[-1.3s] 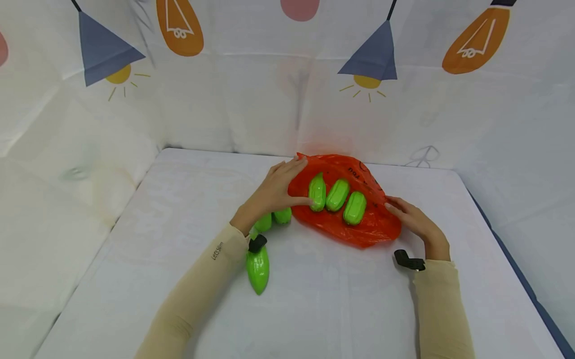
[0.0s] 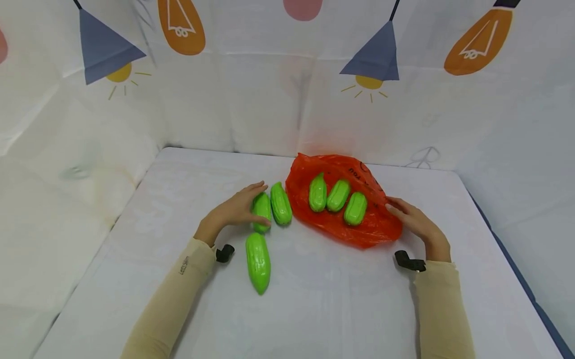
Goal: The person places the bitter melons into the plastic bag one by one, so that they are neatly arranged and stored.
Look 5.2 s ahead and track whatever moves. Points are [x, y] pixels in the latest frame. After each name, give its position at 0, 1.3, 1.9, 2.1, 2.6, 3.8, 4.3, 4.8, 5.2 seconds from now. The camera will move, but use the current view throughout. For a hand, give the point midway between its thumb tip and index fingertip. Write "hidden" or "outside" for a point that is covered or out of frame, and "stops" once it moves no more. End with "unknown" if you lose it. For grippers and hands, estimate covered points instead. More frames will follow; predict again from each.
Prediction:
green bitter melon: [261, 212] [278, 195] [310, 185] [327, 187] [362, 199] [372, 214] [363, 212] [355, 210] [355, 211]
green bitter melon: [317, 192] [317, 192] [317, 192] [317, 192] [317, 192] [317, 192] [313, 188] [306, 189] [306, 188]
green bitter melon: [338, 195] [338, 195] [338, 195] [338, 195] [338, 195] [338, 195] [330, 188] [326, 188] [325, 188]
green bitter melon: [355, 208] [355, 208] [355, 208] [355, 208] hidden [356, 197] [349, 193] [342, 191] [340, 196]
left hand: [269, 206] [283, 193] [317, 185] [335, 186] [371, 200] [382, 215] [372, 214] [363, 212] unknown

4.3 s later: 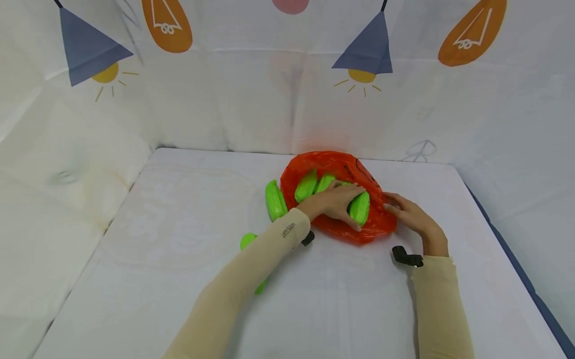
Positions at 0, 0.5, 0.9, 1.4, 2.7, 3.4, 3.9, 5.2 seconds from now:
green bitter melon: [275, 201] [275, 201] [275, 201] [275, 201] [275, 201] [275, 201] [273, 202] [267, 185]

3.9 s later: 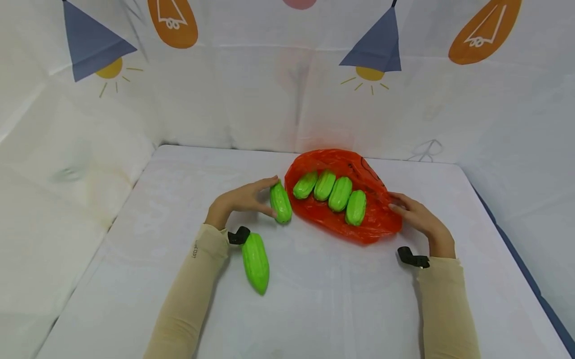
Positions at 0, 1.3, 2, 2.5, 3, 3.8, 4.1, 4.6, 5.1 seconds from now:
green bitter melon: [280, 202] [277, 185] [274, 175] [302, 170] [329, 179] [335, 190] stops
left hand: [278, 197] [279, 184] [277, 174] [306, 166] [334, 177] [341, 189] stops

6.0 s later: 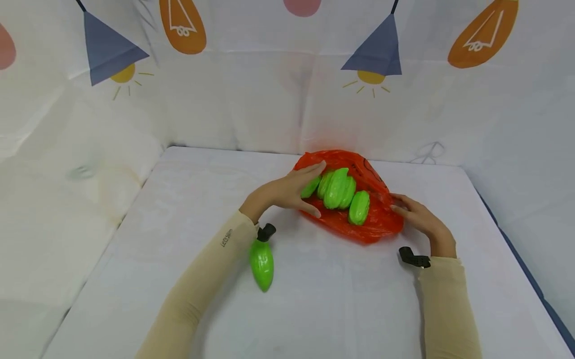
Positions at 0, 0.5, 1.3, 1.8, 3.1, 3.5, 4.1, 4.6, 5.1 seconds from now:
green bitter melon: [261, 262] [261, 262] [263, 263] [259, 246] [264, 242] [278, 229] [316, 204] [346, 190] [356, 191]
left hand: [325, 189] [299, 207] [274, 249] [264, 243] [269, 245] [282, 230] [323, 206] [354, 191] [366, 191]

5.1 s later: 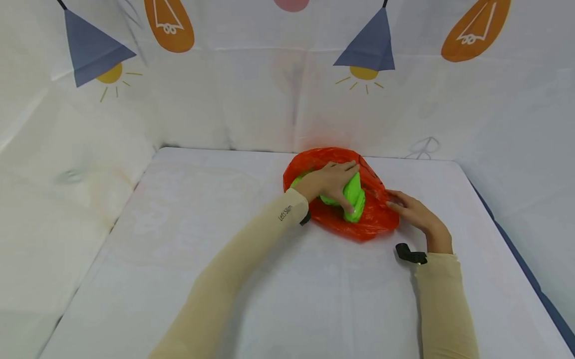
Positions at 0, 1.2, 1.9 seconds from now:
left hand: [361, 189] [366, 191] [324, 178]

